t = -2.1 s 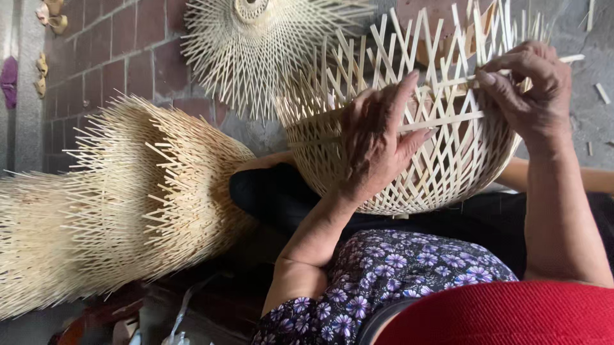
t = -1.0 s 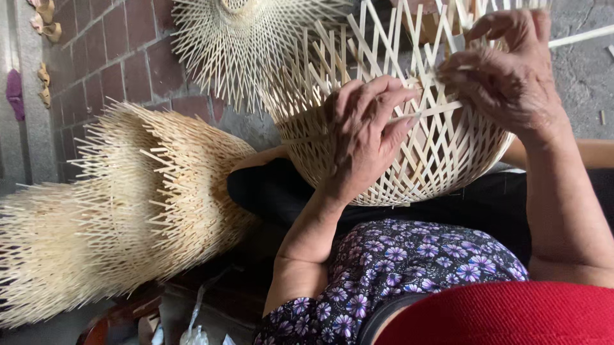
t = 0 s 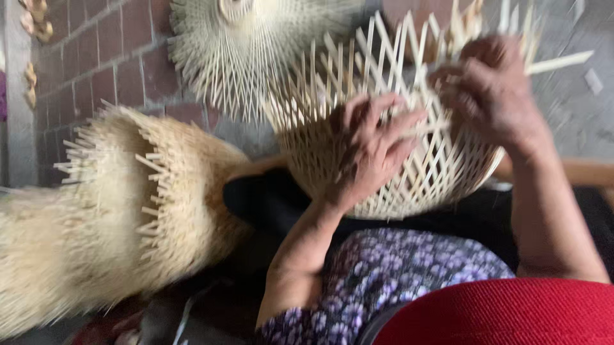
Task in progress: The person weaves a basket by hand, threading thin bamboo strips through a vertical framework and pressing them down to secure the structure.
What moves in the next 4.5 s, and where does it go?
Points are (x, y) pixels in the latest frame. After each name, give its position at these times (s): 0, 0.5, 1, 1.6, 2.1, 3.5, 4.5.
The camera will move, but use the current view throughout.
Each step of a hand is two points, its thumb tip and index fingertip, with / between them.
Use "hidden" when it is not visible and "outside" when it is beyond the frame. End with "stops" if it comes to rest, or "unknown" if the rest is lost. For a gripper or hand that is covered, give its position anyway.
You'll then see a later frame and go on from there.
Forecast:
partly woven bamboo basket: (391, 127) (388, 138) (378, 143) (386, 137) (388, 148) (389, 107) (390, 108)
thin bamboo weaving strip: (504, 75) (510, 68) (508, 68) (508, 70) (534, 74) (488, 52) (492, 49)
left hand: (415, 146)/(419, 118) (438, 102)/(428, 85) (429, 65)/(417, 71) (425, 71)/(411, 79) (427, 68)/(419, 75) (404, 36)/(390, 41) (444, 24)/(432, 16)
right hand: (448, 84)/(454, 68) (460, 87)/(459, 76) (446, 86)/(452, 72) (457, 94)/(456, 80) (455, 98)/(455, 77) (467, 54)/(471, 52) (467, 53)/(471, 52)

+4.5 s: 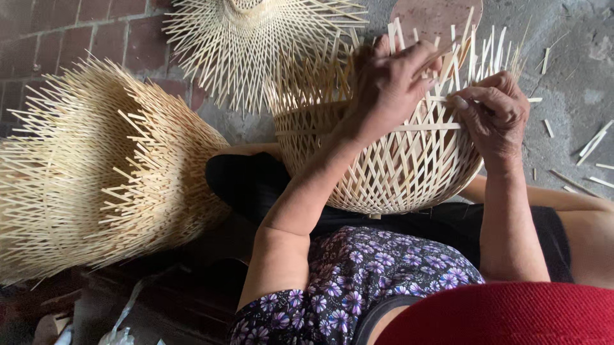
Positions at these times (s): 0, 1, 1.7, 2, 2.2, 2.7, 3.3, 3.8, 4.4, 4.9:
partly woven bamboo basket: (384, 129) (387, 128) (385, 148) (382, 151) (382, 153) (384, 157) (380, 152) (380, 151) (377, 154) (384, 155)
thin bamboo weaving strip: (475, 100) (466, 101) (483, 110) (481, 115) (481, 117) (482, 119) (512, 112) (512, 109) (489, 110) (508, 110)
left hand: (445, 69)/(438, 59) (386, 96)/(384, 85) (399, 96)/(406, 75) (409, 91)/(390, 40) (413, 88)/(405, 84) (427, 150)/(417, 103) (423, 141)/(412, 102) (420, 139)/(408, 103) (277, 135)/(277, 121) (299, 137)/(299, 127)
right hand: (455, 99)/(459, 98) (464, 99)/(467, 99) (465, 113)/(467, 104) (460, 117)/(462, 108) (461, 116)/(462, 110) (464, 120)/(460, 112) (503, 131)/(511, 116) (500, 131)/(504, 112) (545, 126)/(550, 113) (525, 128)/(498, 139)

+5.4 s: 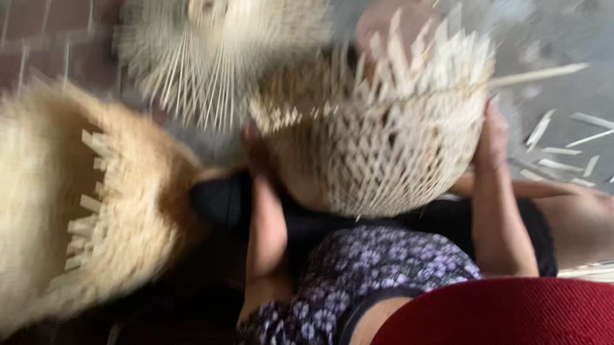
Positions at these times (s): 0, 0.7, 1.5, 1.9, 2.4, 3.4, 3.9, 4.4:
partly woven bamboo basket: (372, 129) (378, 129) (373, 135) (375, 135) (364, 147) (366, 130) (371, 129) (375, 126)
thin bamboo weaving strip: (489, 83) (475, 84) (469, 94) (495, 93) (501, 84) (452, 77) (453, 72) (445, 94)
left hand: (264, 120)/(257, 114) (389, 117)/(387, 94) (388, 116)/(383, 97) (369, 120)/(380, 99) (374, 129)/(374, 108) (391, 101)/(372, 101) (382, 109)/(378, 101) (383, 103)/(378, 94)
right hand: (481, 110)/(465, 107) (462, 87)/(464, 82) (418, 105)/(416, 86) (411, 114)/(410, 90) (389, 114)/(384, 96) (419, 85)/(424, 82) (438, 84)/(443, 82) (433, 92)/(436, 95)

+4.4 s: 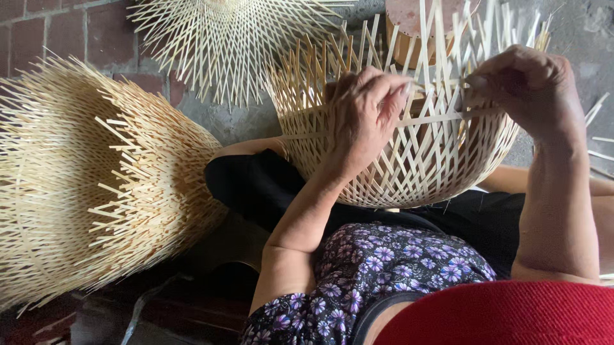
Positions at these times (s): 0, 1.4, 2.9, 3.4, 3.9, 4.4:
thin bamboo weaving strip: (489, 81) (513, 63) (467, 87) (467, 80) (467, 79) (475, 79)
left hand: (411, 92)/(405, 81) (413, 67)/(400, 71) (422, 129)/(395, 72) (393, 141)/(365, 94) (388, 131)/(369, 89) (368, 80)/(360, 65)
right hand: (474, 77)/(478, 80) (458, 158)/(465, 108) (459, 87)/(472, 89) (470, 81)/(482, 84) (470, 78)/(484, 86) (477, 83)/(491, 85)

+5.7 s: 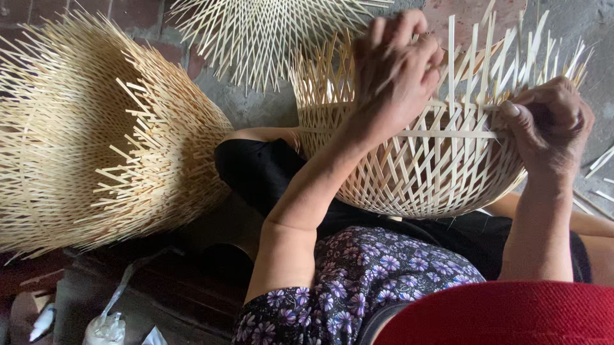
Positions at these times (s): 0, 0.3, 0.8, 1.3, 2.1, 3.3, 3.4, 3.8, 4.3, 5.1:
partly woven bamboo basket: (424, 129) (423, 132) (429, 130) (426, 130) (422, 127) (425, 146) (424, 143) (419, 140) (422, 138) (413, 136)
thin bamboo weaving strip: (504, 109) (501, 112) (507, 113) (502, 114) (581, 105) (549, 104) (550, 98) (551, 91) (517, 93) (544, 109)
left hand: (434, 69)/(432, 61) (449, 67)/(433, 66) (471, 87)/(458, 73) (477, 99)/(472, 80) (470, 121)/(471, 105) (458, 113)/(462, 98) (458, 117)/(460, 100) (452, 103)/(441, 100) (454, 99)/(448, 93) (444, 111)/(463, 98)
right hand: (504, 106)/(516, 112) (498, 108)/(513, 115) (504, 111)/(523, 111) (491, 112)/(506, 117) (511, 102)/(521, 80) (463, 106)/(462, 87) (460, 103)/(462, 95) (502, 96)/(495, 91) (504, 104)/(502, 97) (490, 121)/(504, 107)

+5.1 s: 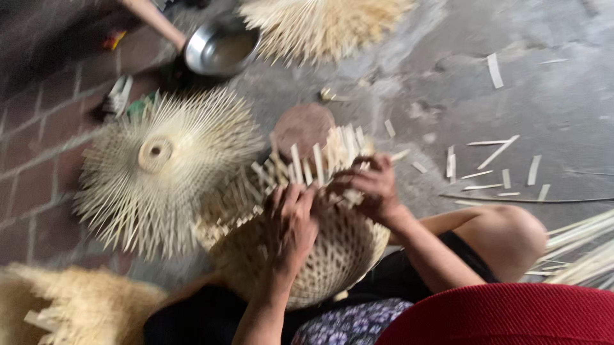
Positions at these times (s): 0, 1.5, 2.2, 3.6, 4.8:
partly woven bamboo basket: (296, 230) (309, 217) (307, 222) (309, 222) (313, 223)
thin bamboo weaving strip: (360, 172) (347, 188) stops
left hand: (305, 203)/(311, 190) (325, 219)/(312, 199) (294, 187)/(288, 185) (334, 174)/(328, 161) (288, 198)/(273, 181)
right hand: (339, 193)/(339, 182) (345, 187)/(353, 186) (342, 187)/(353, 189) (345, 190)/(354, 190) (347, 191)/(351, 193)

